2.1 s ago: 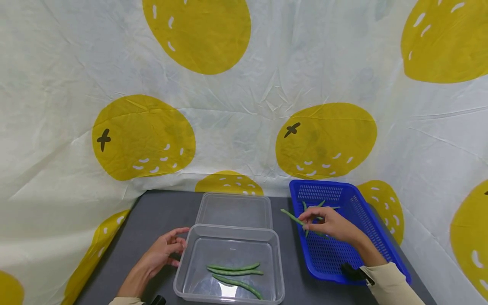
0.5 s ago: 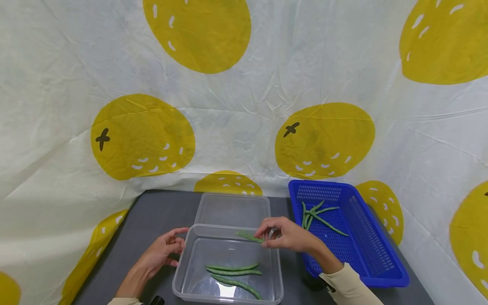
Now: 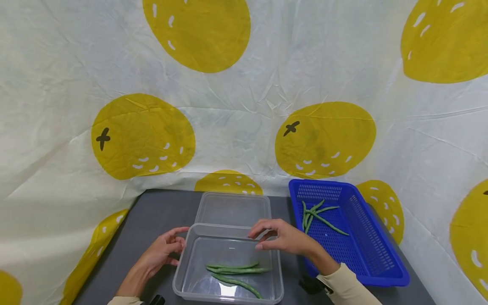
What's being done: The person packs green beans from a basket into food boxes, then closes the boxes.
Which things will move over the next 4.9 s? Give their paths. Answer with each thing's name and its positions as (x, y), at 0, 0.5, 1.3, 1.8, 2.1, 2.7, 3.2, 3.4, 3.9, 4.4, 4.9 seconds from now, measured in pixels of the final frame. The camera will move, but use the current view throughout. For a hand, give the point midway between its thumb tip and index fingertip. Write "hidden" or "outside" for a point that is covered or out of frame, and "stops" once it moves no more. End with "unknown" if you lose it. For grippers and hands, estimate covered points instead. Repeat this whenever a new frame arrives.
green bean: (326, 223) (326, 223) (326, 223) (326, 223) (326, 223) (326, 222) (326, 222) (326, 222) (320, 216) (312, 210) (301, 212)
right hand: (259, 244) (280, 231) (314, 213) (325, 213) (330, 217) (333, 223) (334, 225) (334, 225) (327, 219) (320, 215) (311, 218)

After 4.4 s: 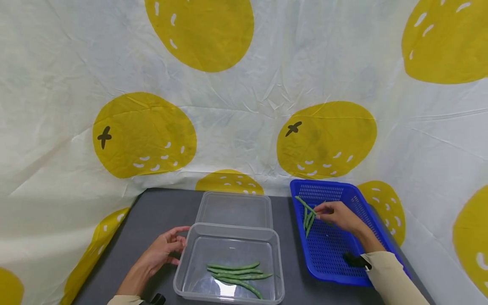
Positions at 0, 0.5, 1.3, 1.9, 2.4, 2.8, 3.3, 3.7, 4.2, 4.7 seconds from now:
green bean: (314, 212) (303, 214) (286, 223) (272, 233) (257, 245) (241, 276) stops
right hand: (321, 215) (313, 218) (295, 228) (282, 236) (266, 248) (258, 250) (271, 244) (284, 233) (300, 219) (308, 214)

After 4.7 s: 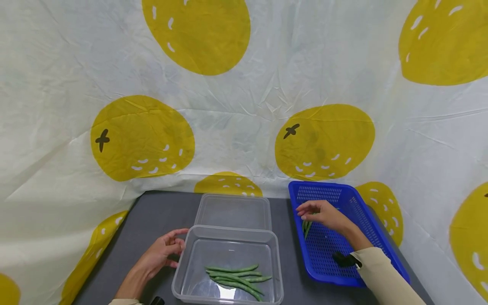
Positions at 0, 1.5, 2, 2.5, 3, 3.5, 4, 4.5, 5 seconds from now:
green bean: hidden (320, 221) (320, 219) (316, 214) (310, 213) (298, 219) (281, 227) (266, 234) (250, 246)
right hand: (307, 216) (325, 223) (326, 220) (322, 216) (315, 216) (303, 223) (286, 230) (272, 238) (255, 251)

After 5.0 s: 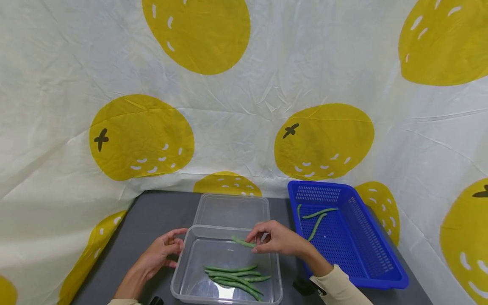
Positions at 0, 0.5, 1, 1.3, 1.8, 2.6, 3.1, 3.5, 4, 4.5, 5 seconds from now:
green bean: (249, 245) (233, 270) stops
right hand: (255, 249) (243, 254) (270, 236) (288, 228) (311, 220) (323, 225) (325, 225) (325, 227) (330, 233) (332, 228) (334, 224)

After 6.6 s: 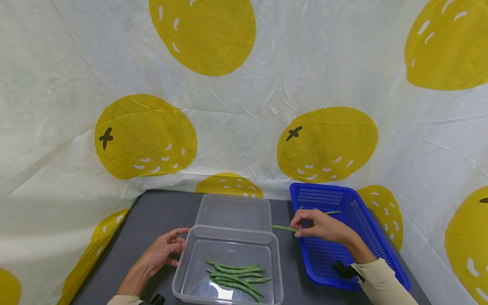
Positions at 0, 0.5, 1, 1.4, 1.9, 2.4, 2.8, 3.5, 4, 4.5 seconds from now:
green bean: (291, 229) (275, 231) (259, 237) (248, 241) (237, 244) stops
right hand: (300, 233) (284, 236) (271, 242) (261, 246) (257, 241) (277, 232) (294, 221) (312, 214) (320, 214) (326, 217)

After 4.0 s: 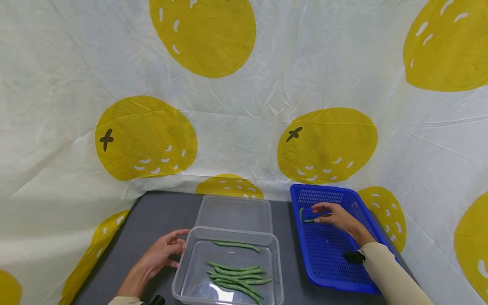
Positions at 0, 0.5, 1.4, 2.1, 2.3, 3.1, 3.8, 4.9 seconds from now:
green bean: (315, 219) (315, 219) (326, 224) (329, 230) (331, 227) (324, 224) (313, 227) (294, 236)
right hand: (320, 215) (326, 218) (333, 223) (335, 230) (336, 229) (330, 227) (321, 232) (298, 241)

